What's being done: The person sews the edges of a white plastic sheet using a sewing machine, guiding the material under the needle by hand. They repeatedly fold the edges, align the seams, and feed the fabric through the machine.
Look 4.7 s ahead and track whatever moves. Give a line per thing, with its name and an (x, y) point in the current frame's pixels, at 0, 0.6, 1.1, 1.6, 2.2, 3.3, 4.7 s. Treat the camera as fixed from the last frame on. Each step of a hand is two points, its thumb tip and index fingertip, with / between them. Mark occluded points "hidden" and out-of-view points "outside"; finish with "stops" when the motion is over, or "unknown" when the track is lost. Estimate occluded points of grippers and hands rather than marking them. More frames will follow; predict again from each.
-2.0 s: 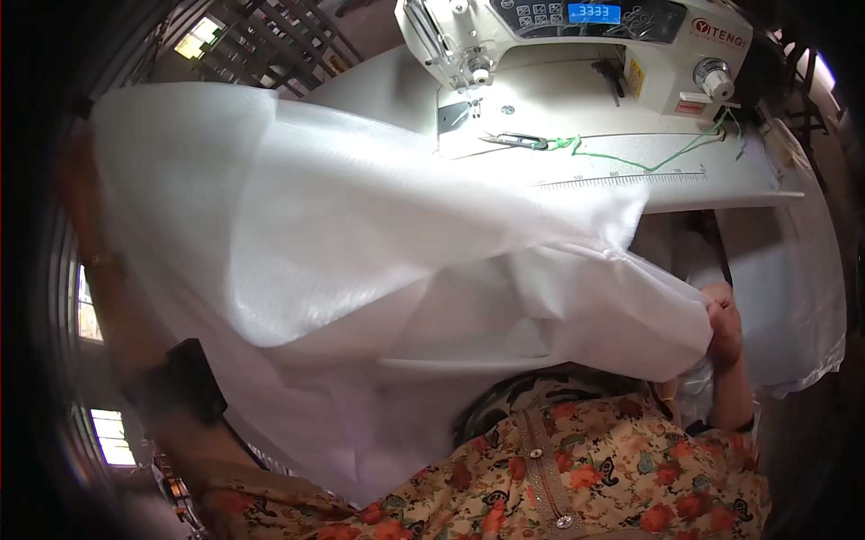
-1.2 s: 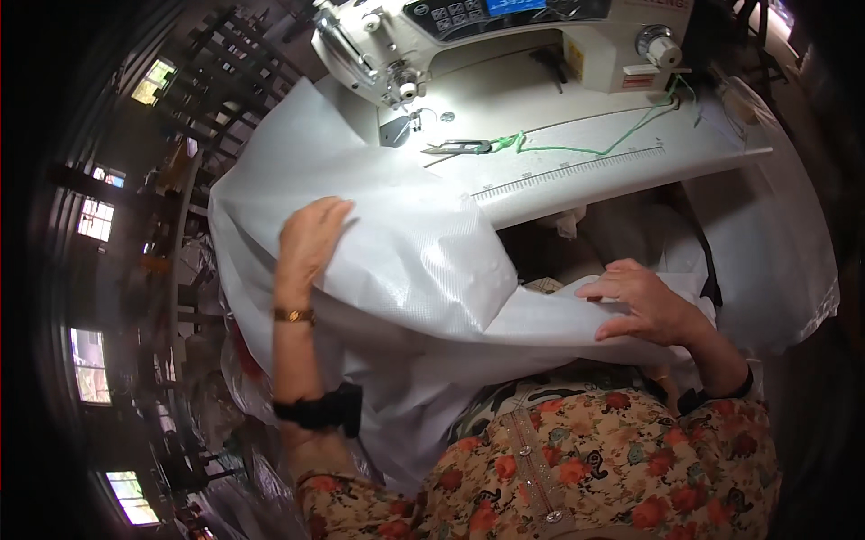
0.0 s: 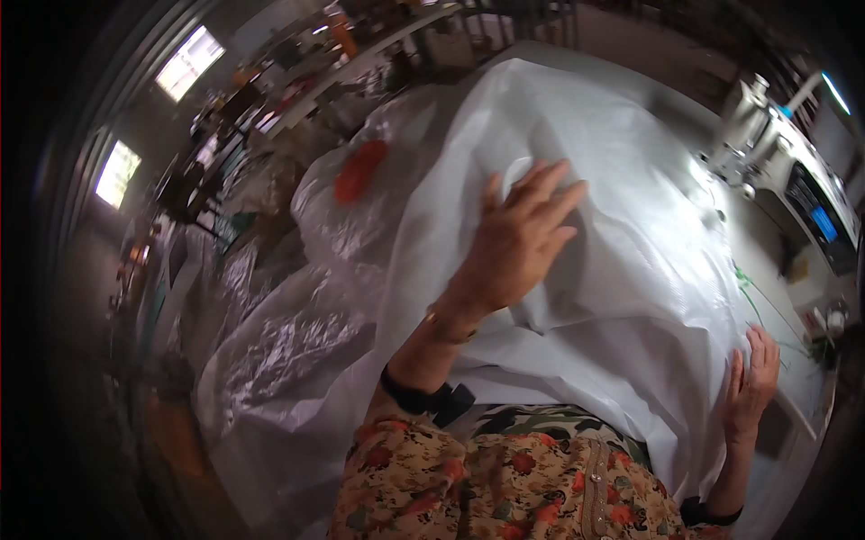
white woven plastic sheet: (581, 277) (567, 269) (567, 266) (567, 263) (596, 222) stops
clear plastic sheet: (365, 216) (365, 216) (367, 231) (323, 258) (359, 316) (615, 216) (609, 296)
left hand: (558, 232)/(569, 188) (436, 295)/(435, 291) (376, 273)/(374, 263) (428, 283)/(428, 280) (613, 431)/(623, 408) (605, 21)/(590, 24) (497, 163)/(485, 167)
right hand: (737, 352)/(746, 336) (620, 243)/(634, 207) unknown

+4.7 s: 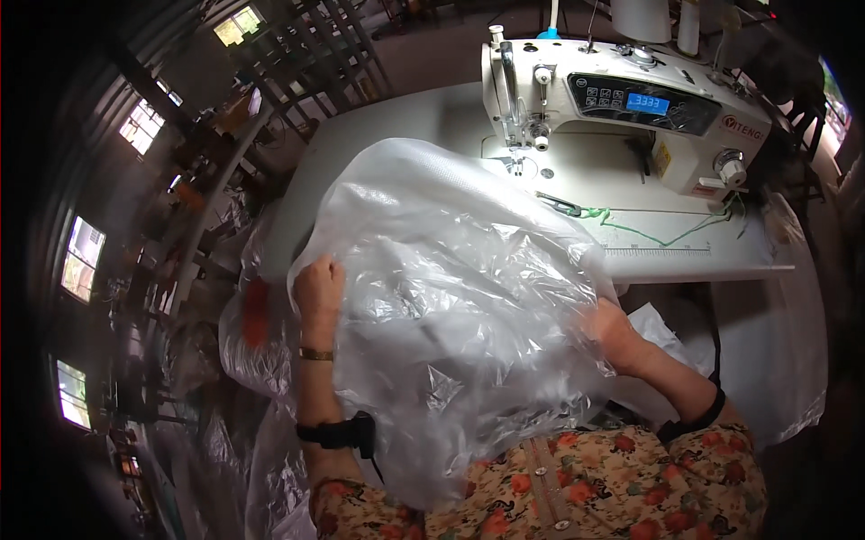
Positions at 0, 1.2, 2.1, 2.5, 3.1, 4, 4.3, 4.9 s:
white woven plastic sheet: (466, 310) (466, 310) (505, 332) (523, 322) (506, 325) stops
clear plastic sheet: (453, 331) (446, 336) (455, 340) (453, 342) (449, 354) (454, 362) stops
thread snips with green cord: (558, 205) (558, 205) (558, 205) (558, 205) (558, 184) (605, 178) stops
left hand: (332, 261)/(327, 270) (494, 179)/(492, 180) (475, 190)/(474, 186) (484, 198)/(484, 190) (500, 210)/(504, 194) (527, 212)/(532, 184) (517, 200)/(524, 172) (516, 187)/(510, 184)
right hand: (574, 331)/(574, 323) (539, 242)/(519, 204) (530, 370)/(519, 362) (565, 246)/(577, 241) (551, 232)/(561, 204) (558, 207)/(555, 186) (562, 207)/(556, 180) (561, 212)/(563, 197)

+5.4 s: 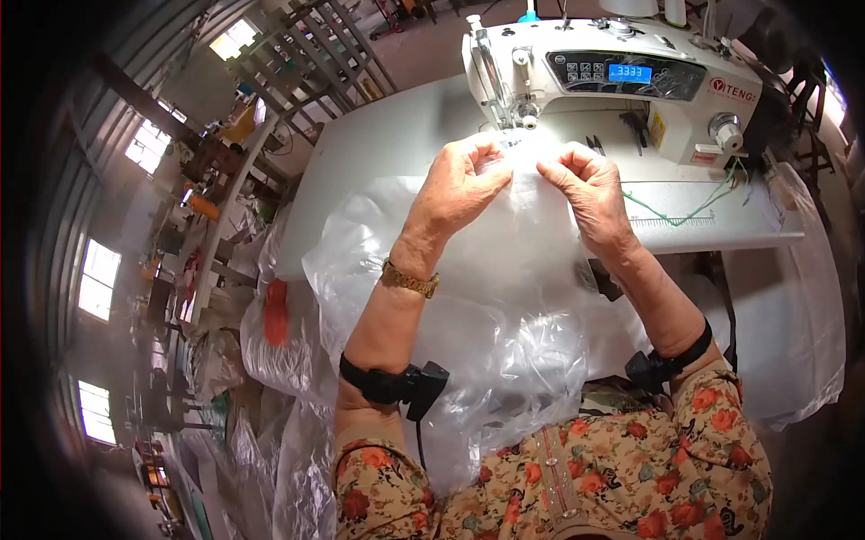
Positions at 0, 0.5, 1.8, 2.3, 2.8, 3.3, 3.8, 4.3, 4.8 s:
white woven plastic sheet: (500, 297) (497, 293) (477, 298) (510, 276) (503, 288) (522, 297) (528, 271) (523, 275) (506, 319)
clear plastic sheet: (459, 337) (462, 342) (447, 328) (473, 307) (454, 315) (448, 304) (455, 297) (453, 299) (431, 321)
left hand: (512, 166)/(505, 174) (538, 167)/(538, 161) (506, 163)/(496, 174) (517, 164)/(510, 170) (530, 204)/(521, 182) (525, 210)/(522, 172) (519, 206)/(515, 170) (515, 192)/(511, 164) (469, 395)/(461, 342)
right hand: (538, 169)/(543, 177) (536, 172)/(545, 172) (530, 223)/(527, 206) (531, 181)/(525, 173) (526, 188)/(524, 171) (518, 189)/(518, 169) (517, 188)/(524, 170) (516, 181)/(526, 171) (543, 257)/(556, 254)

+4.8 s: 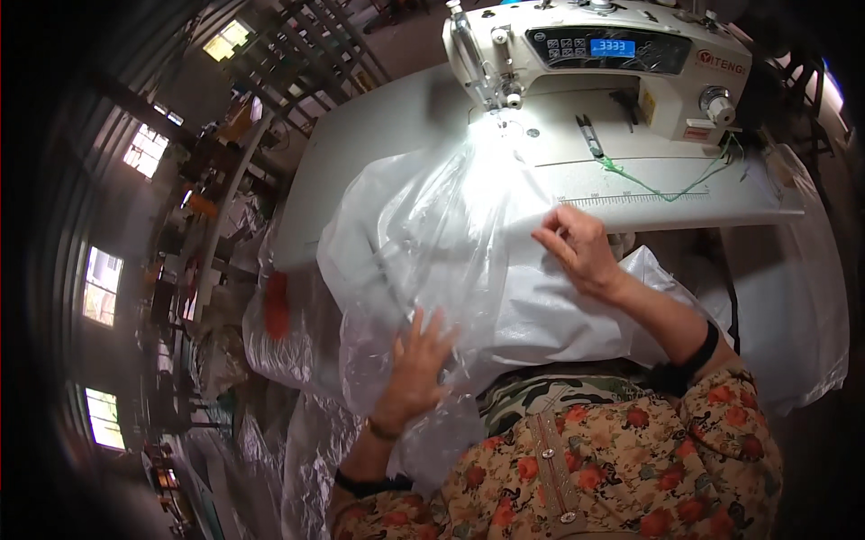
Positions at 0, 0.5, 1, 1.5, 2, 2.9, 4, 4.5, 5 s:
white woven plastic sheet: (507, 283) (507, 283) (507, 283) (507, 283) (512, 291) (465, 374) (421, 343) (439, 320) (434, 297)
clear plastic sheet: (426, 304) (414, 357) (410, 345) (421, 346) (412, 364) (426, 373) (421, 349) (420, 333) (414, 315)
left hand: (466, 378)/(456, 325) (402, 485)/(392, 472) (437, 368)/(444, 355) (518, 362)/(517, 345) (496, 375)/(500, 375) (539, 414)/(533, 414) (533, 420)/(523, 418) (552, 419)/(549, 409) (546, 392)/(542, 385)
right hand: (534, 235)/(548, 232) (523, 340)/(517, 323) (481, 338)/(483, 321) (511, 433)/(511, 423) (579, 287)/(579, 280) (557, 453)/(539, 436) (529, 307)/(520, 300) (516, 155)/(518, 152) (512, 177)/(514, 173)

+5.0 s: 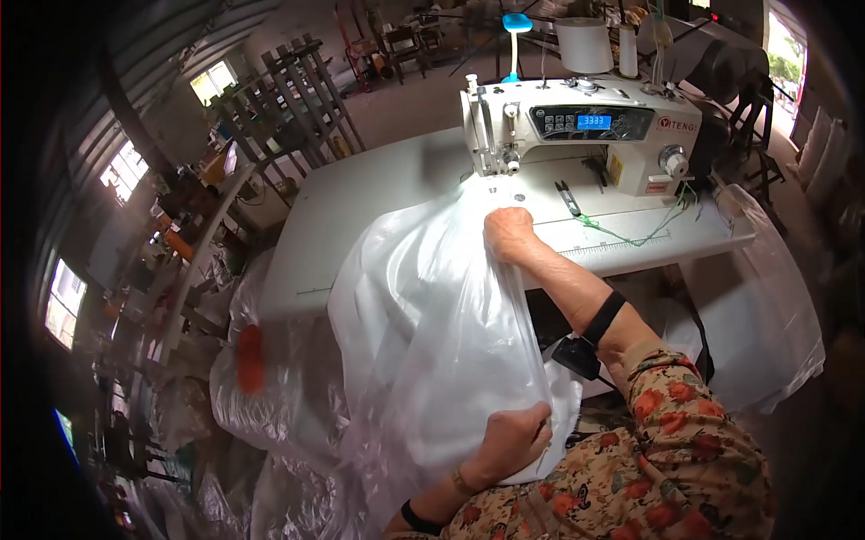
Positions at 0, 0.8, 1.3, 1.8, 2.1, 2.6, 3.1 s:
white woven plastic sheet: (446, 337) (450, 322) (451, 320) (450, 319) (449, 315) (443, 302) (444, 304)
clear plastic sheet: (412, 364) (419, 357) (420, 355) (419, 354) (418, 340) stops
left hand: (549, 423)/(545, 417) (547, 376)/(541, 375) (543, 379)/(536, 380) (546, 379)/(538, 381) (544, 373)/(536, 375) (529, 350)/(523, 354) (528, 347)/(530, 350)
right hand: (498, 237)/(499, 235) (508, 227)/(507, 220) (504, 233)/(510, 229) (503, 237)/(510, 226) (502, 234)/(507, 221) (525, 282)/(522, 267) (523, 364)/(513, 366)

